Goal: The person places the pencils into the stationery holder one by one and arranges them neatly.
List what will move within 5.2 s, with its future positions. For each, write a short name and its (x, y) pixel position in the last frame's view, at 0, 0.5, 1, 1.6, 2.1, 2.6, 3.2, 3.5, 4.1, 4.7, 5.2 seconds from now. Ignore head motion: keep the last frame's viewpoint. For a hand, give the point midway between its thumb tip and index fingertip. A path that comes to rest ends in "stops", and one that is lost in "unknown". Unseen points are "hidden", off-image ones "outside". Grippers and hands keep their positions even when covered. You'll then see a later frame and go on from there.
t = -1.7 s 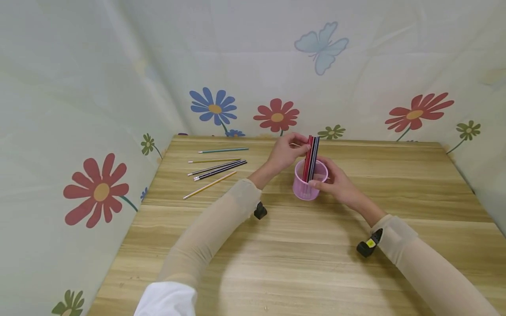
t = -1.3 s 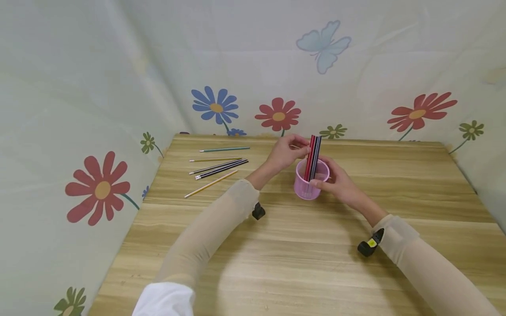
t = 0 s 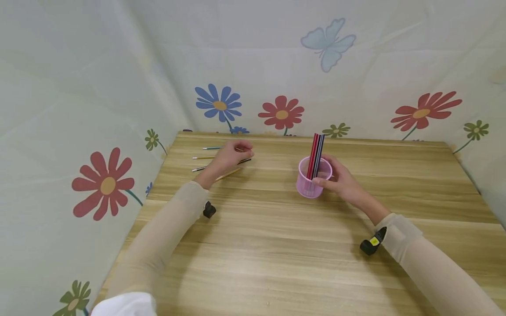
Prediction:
yellow pencil: (221, 178) (221, 178) (216, 181) (216, 182) (218, 184) (229, 179) (250, 173) (255, 168) (276, 151) (294, 137) (300, 134)
left hand: (248, 151) (235, 163) (233, 169) (234, 172) (236, 173) (245, 163) (260, 158) (264, 153) (272, 131) (287, 117) (293, 111)

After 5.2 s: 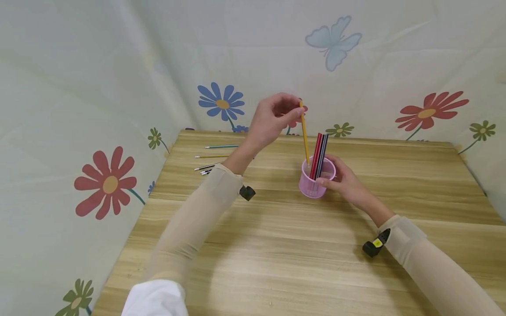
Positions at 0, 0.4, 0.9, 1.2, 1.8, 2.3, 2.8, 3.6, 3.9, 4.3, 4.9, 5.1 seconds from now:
yellow pencil: (304, 133) (308, 141) (311, 156) (313, 158) (317, 159) stops
left hand: (297, 110) (301, 117) (308, 129) (311, 134) (313, 136) (318, 135) (315, 140) (271, 144) (253, 151) (242, 155) (246, 158) (246, 160)

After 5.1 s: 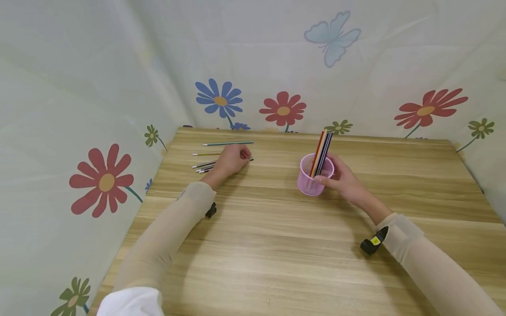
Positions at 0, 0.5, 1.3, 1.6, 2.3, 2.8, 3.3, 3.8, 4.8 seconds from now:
black striped pencil: (225, 167) (229, 166) (251, 163) (255, 163) (281, 148) (301, 137) (310, 140) (308, 145) (314, 154)
left hand: (245, 158) (247, 154) (264, 142) (268, 139) (288, 124) (299, 110) (306, 114) (308, 121) (312, 131)

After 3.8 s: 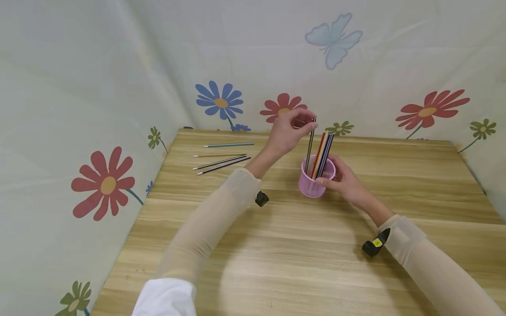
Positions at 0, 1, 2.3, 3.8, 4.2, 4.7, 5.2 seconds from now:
left hand: (310, 123) (313, 133) (276, 142) (239, 157) (241, 159) (242, 163) (242, 164)

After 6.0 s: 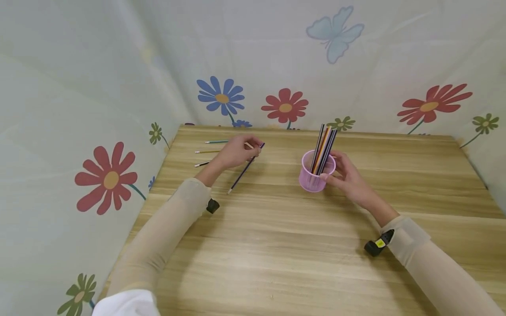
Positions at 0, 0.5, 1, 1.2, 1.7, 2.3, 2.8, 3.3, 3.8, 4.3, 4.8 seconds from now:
dark blue pencil: (247, 168) (275, 146) (296, 126) (301, 126) (307, 136) (312, 148) (313, 148) stops
left hand: (256, 148) (280, 129) (291, 106) (295, 104) (302, 112) (308, 126) (309, 127) (310, 133) (311, 134) (296, 133) (254, 132)

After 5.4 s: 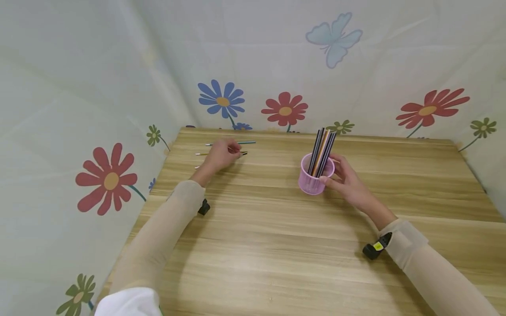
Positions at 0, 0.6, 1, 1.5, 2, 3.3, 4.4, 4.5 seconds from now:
black pencil: (221, 161) (222, 161) (222, 164) (222, 163) (236, 156) (299, 133) (317, 151) (317, 151)
left hand: (237, 152) (239, 157) (240, 158) (239, 156) (250, 139) (290, 113) (315, 130) (315, 131)

